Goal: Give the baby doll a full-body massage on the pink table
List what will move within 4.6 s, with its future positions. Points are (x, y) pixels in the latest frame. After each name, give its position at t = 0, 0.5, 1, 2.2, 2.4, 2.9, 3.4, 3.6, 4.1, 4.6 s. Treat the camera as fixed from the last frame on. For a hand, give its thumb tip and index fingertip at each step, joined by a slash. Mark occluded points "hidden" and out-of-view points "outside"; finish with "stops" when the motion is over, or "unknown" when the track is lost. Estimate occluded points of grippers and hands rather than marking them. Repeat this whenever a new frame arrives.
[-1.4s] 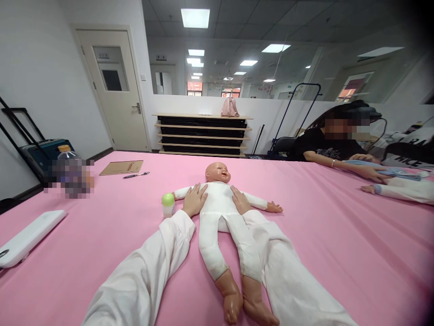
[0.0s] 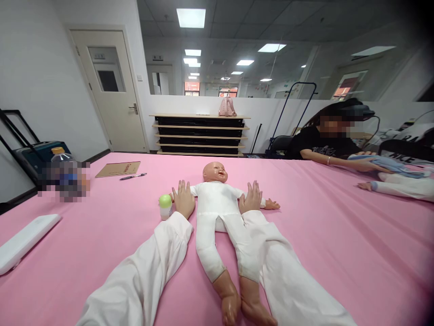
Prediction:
left hand: (191, 195)/(189, 182) (191, 194)/(188, 185) (199, 195)/(200, 186) (196, 196)/(199, 188) (198, 194)/(199, 185) (196, 197)/(199, 189) (196, 197)/(199, 188) (196, 197)/(199, 188) (198, 195)/(200, 187) (196, 194)/(197, 185)
right hand: (244, 194)/(248, 184) (242, 196)/(246, 191) (233, 195)/(229, 187) (228, 197)/(229, 191) (228, 196)/(228, 190) (235, 196)/(230, 189) (229, 195)/(229, 190) stops

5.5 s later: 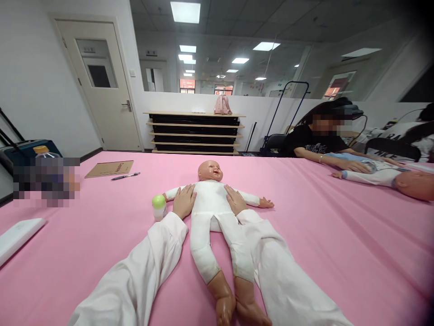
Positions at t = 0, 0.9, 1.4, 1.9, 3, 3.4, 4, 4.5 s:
left hand: (195, 194)/(195, 186) (182, 191)/(178, 190) (181, 192)/(178, 191) (181, 191)/(178, 187) (205, 269)/(217, 252) (206, 216)/(211, 202) (204, 275)/(216, 254) (209, 257)/(218, 238)
right hand: (224, 193)/(224, 188) (229, 219)/(225, 201) (232, 266)/(219, 261) (225, 250)/(215, 236) (213, 223)/(206, 207) (238, 290)/(221, 262) (220, 230)/(210, 223) (228, 257)/(215, 238)

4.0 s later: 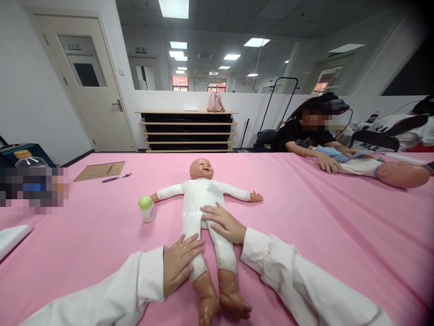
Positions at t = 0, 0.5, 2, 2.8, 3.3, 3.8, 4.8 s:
left hand: (194, 269)/(206, 249) (199, 252)/(208, 233) (206, 187)/(207, 179) (174, 187)/(170, 187) (170, 187)/(169, 189) (170, 187)/(169, 189) (180, 187)/(181, 180)
right hand: (210, 225)/(200, 219) (217, 251)/(205, 233) (202, 189)/(199, 180) (231, 190)/(237, 189) (248, 191)/(251, 190) (248, 192)/(250, 190) (229, 194)/(226, 186)

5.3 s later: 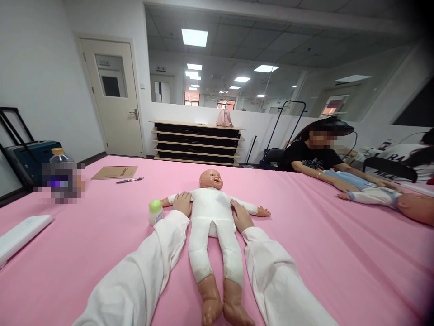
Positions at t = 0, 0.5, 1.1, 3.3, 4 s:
left hand: (188, 202)/(191, 194) (173, 202)/(169, 194) (185, 206)/(186, 200) unknown
right hand: (235, 211)/(230, 202) (250, 214)/(252, 206) (244, 219)/(242, 203) (243, 228)/(235, 221) (229, 188)/(229, 182)

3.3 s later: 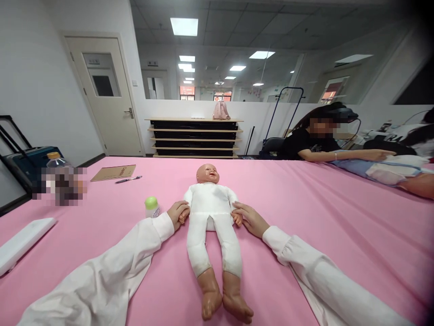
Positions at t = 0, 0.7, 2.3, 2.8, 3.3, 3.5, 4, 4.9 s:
right hand: (240, 217)/(233, 211) (226, 180)/(226, 175) unknown

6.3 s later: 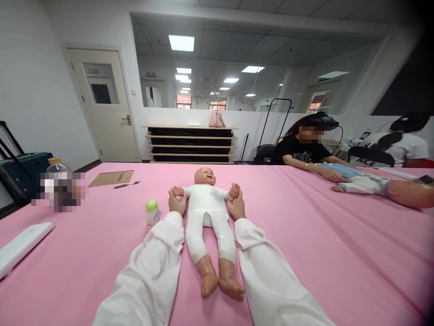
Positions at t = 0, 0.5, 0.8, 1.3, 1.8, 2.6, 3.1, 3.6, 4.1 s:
left hand: (186, 194)/(175, 186) (184, 205)/(184, 196) (184, 192)/(175, 185) (189, 182)/(185, 174) (187, 187)/(177, 178) (186, 206)/(187, 196) (189, 187)/(184, 179) (189, 183)/(189, 181) (187, 190)/(180, 179)
right hand: (228, 199)/(237, 185) (229, 204)/(229, 192) (228, 193)/(236, 186) (226, 188)/(226, 182) (228, 190)/(240, 180) (223, 204)/(225, 194) (226, 188)/(235, 180) (224, 185)/(223, 179) (226, 193)/(233, 180)

